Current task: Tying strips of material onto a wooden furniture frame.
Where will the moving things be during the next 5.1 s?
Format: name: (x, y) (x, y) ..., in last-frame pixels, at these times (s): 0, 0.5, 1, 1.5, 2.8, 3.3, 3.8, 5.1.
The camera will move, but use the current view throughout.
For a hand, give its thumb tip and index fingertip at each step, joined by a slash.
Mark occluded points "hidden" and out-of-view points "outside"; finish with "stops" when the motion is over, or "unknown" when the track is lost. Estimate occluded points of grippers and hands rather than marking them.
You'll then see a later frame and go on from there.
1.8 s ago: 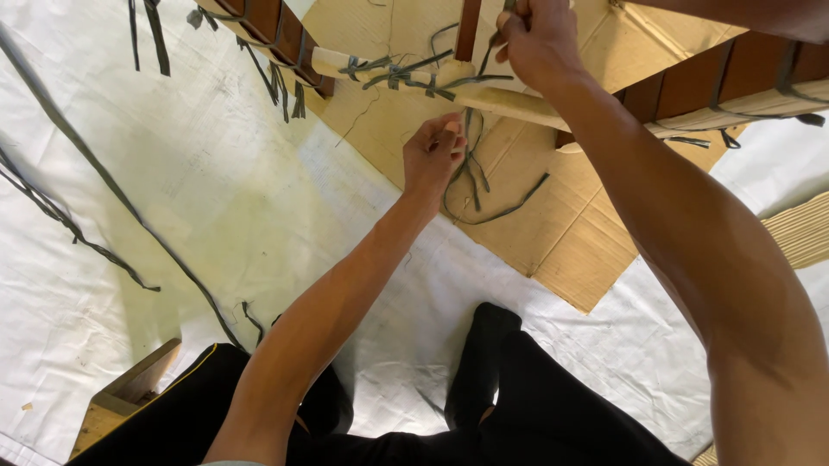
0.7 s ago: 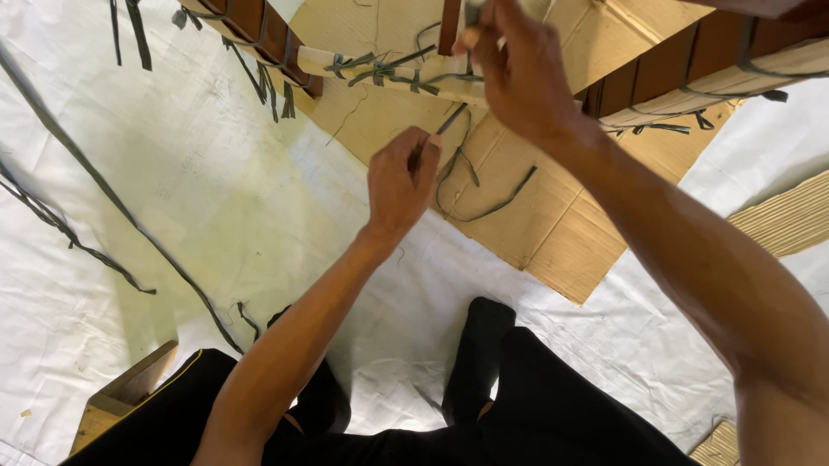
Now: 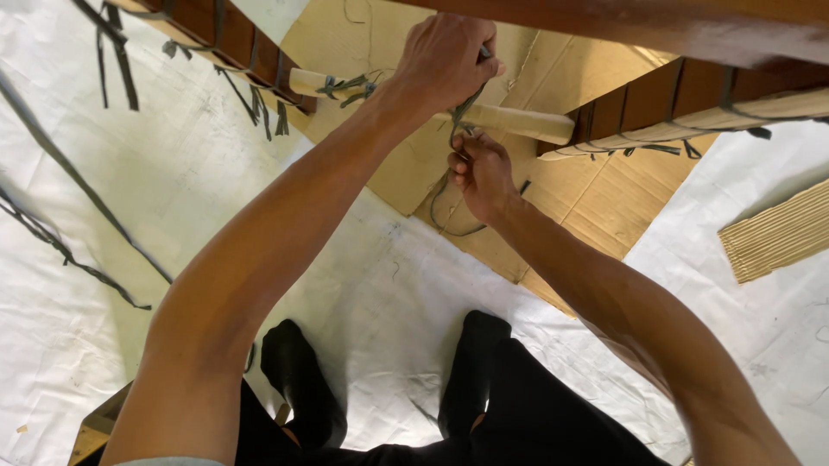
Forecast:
dark grey tying strip: (460, 114) (459, 147) (483, 77) (460, 85) (461, 108) (459, 102) (454, 113) (456, 110)
left hand: (498, 65)/(477, 64) (493, 78)/(481, 75) (463, 82)/(463, 78) (452, 84)/(446, 77) (437, 148)/(438, 144) (448, 153)/(448, 162) (454, 118)/(445, 118) (443, 114)/(453, 118)
right hand: (464, 141)/(463, 137) (454, 144)/(457, 140) (447, 147)/(444, 158) (475, 94)/(467, 90) (458, 88)/(466, 97) (477, 20)/(467, 18) (455, 110)/(460, 113) (463, 113)/(460, 107)

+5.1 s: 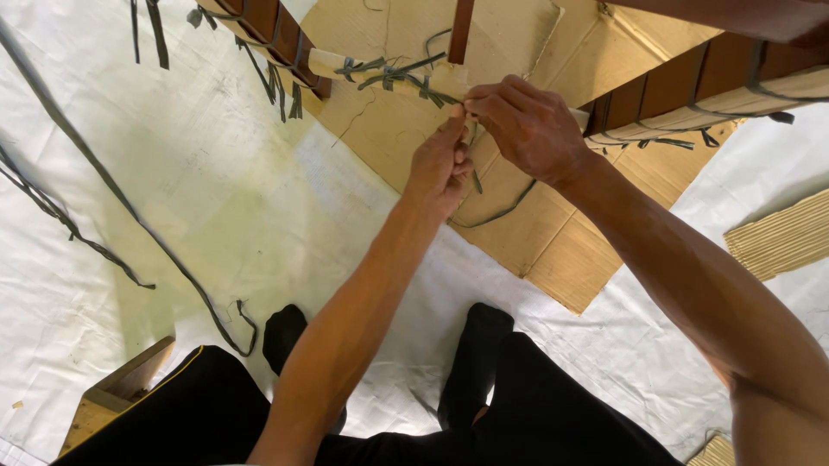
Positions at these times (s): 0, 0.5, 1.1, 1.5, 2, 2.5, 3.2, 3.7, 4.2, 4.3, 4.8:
dark grey tying strip: (468, 110) (473, 101) (475, 96) (491, 95) (484, 104) (486, 95) (477, 98) stops
left hand: (453, 113)/(462, 118) (444, 138)/(449, 147) (456, 96)/(459, 96) (478, 95)/(481, 91) (472, 96)/(478, 98) (475, 95)/(474, 98) (468, 105)/(468, 101) (470, 108)/(470, 100) (468, 108)/(469, 98) (468, 106)/(468, 102) (463, 101)/(461, 99)
right hand: (475, 113)/(473, 106) (490, 58)/(509, 57) (474, 117)/(470, 111) (486, 116)/(489, 109) (496, 97)/(496, 98) (490, 94)/(500, 99) (487, 108)/(481, 110) (483, 112)/(475, 113) (481, 111)/(478, 108) (482, 111)/(478, 108) (478, 129)/(479, 131)

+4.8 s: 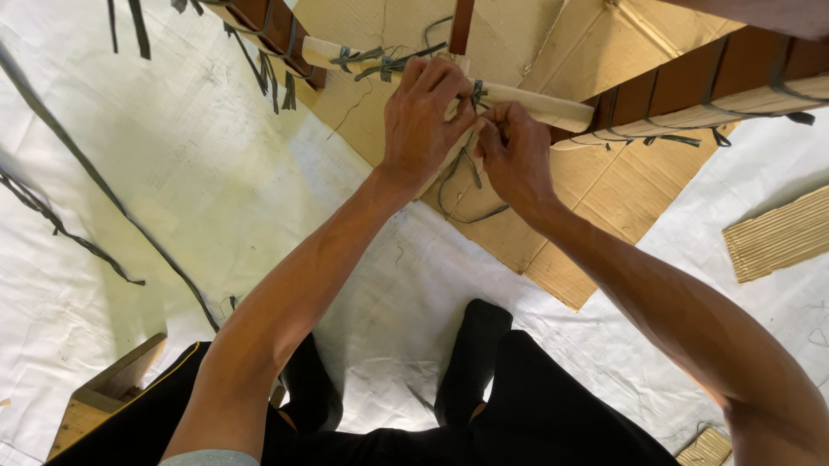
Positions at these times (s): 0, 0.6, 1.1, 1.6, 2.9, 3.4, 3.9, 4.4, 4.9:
long dark grey tying strip: (465, 221) (465, 221) (465, 221) (469, 221) (512, 141) (539, 82) (516, 110) (534, 97) (534, 96)
left hand: (465, 96)/(463, 95) (464, 95)/(464, 97) (462, 95)/(466, 90) (451, 196)/(433, 195) (521, 85)/(514, 76) (552, 25)/(540, 2) (536, 63)/(519, 67) (513, 109)/(515, 99) (509, 89)/(514, 75)
right hand: (480, 125)/(482, 128) (479, 116)/(477, 138) (481, 134)/(482, 148) (487, 185)/(491, 185) (508, 112)/(504, 113) (513, 139)/(495, 153) (491, 154)/(482, 167) (574, 23)/(544, 30) (573, 76)/(544, 106)

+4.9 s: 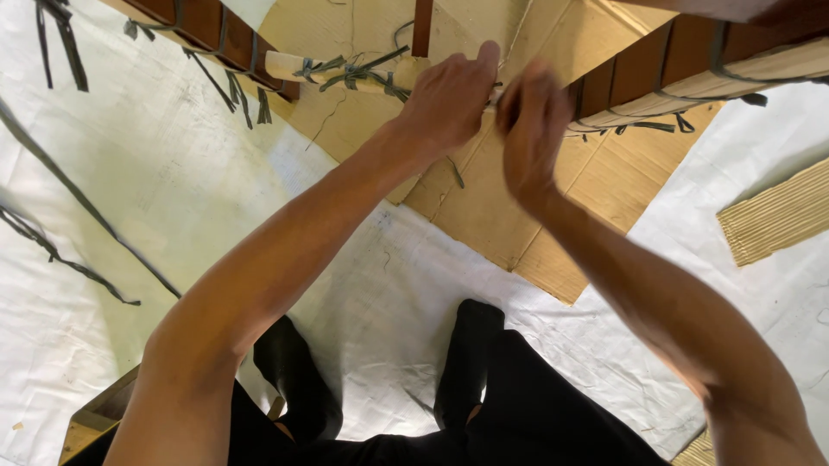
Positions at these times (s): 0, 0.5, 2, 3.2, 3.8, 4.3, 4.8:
long dark grey tying strip: (494, 98) (490, 101) (476, 107) (466, 123) (476, 127) (472, 116) (475, 100)
left hand: (477, 91)/(479, 76) (486, 90)/(483, 78) (464, 143)/(459, 133) (460, 134)/(457, 142) (471, 134)/(475, 123) (462, 109)/(471, 126) (455, 135)/(458, 138)
right hand: (533, 75)/(509, 107) (481, 126)/(479, 134) (485, 81)/(484, 85) (475, 113)/(475, 110) (479, 124)/(474, 119) (483, 119)/(477, 116) (488, 74)/(496, 83)

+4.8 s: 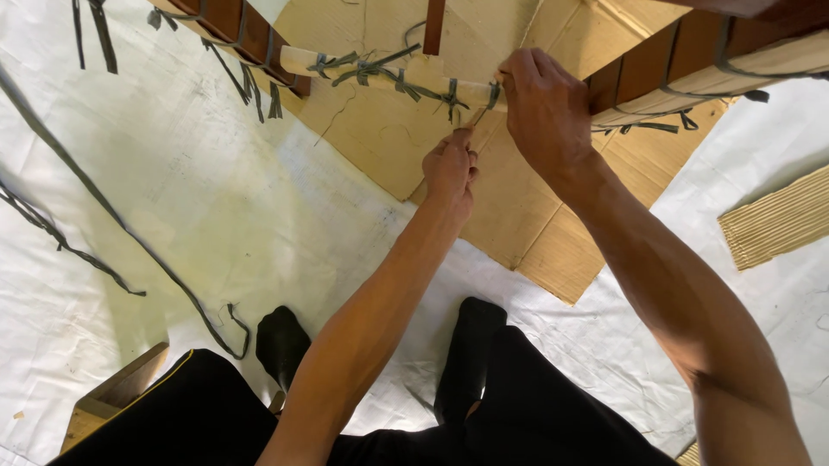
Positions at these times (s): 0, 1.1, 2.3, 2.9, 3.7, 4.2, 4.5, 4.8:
long dark grey tying strip: (492, 97) (507, 118) (508, 91) (498, 93) (498, 97) (493, 105) (488, 104) (479, 107)
left hand: (468, 133)/(472, 136) (503, 96)/(504, 95) (490, 97)/(493, 95) (482, 103)/(477, 105) (478, 103)/(479, 103) (483, 102)/(482, 98) (471, 90)/(481, 87) (471, 92)/(480, 87)
right hand: (506, 72)/(514, 81) (501, 122)/(504, 119) (491, 119)/(492, 111) (494, 118)/(492, 110) (490, 119)/(487, 114) (486, 122)/(483, 125) (486, 125)/(486, 128) (470, 161)/(479, 146)

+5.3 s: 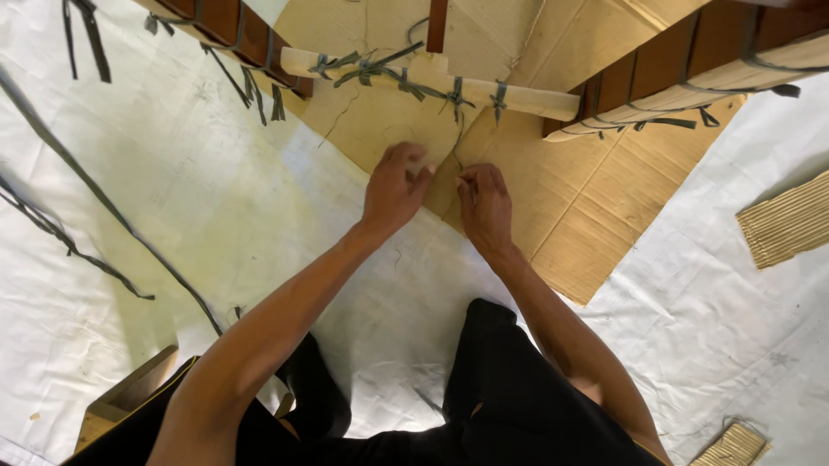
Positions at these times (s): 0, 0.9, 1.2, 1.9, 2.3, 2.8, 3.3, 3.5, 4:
thin grey tying strip: (456, 155) (434, 170) (435, 175) (481, 172) (505, 170) (539, 124) (535, 114) (534, 111) (532, 104)
left hand: (432, 166)/(425, 155) (436, 153)/(435, 143) (445, 161)/(452, 158) (500, 114)/(498, 113) (528, 91)/(520, 90) (516, 107)/(520, 108) (498, 127)/(505, 122) (517, 120)/(520, 112) (519, 96)/(505, 93)
right hand: (458, 177)/(461, 177) (440, 201)/(439, 175) (446, 207)/(448, 179) (507, 135)/(500, 143) (506, 118)/(504, 114) (535, 136)/(523, 142) (571, 61)/(545, 54) (566, 112)/(537, 97) (503, 128)/(498, 119)

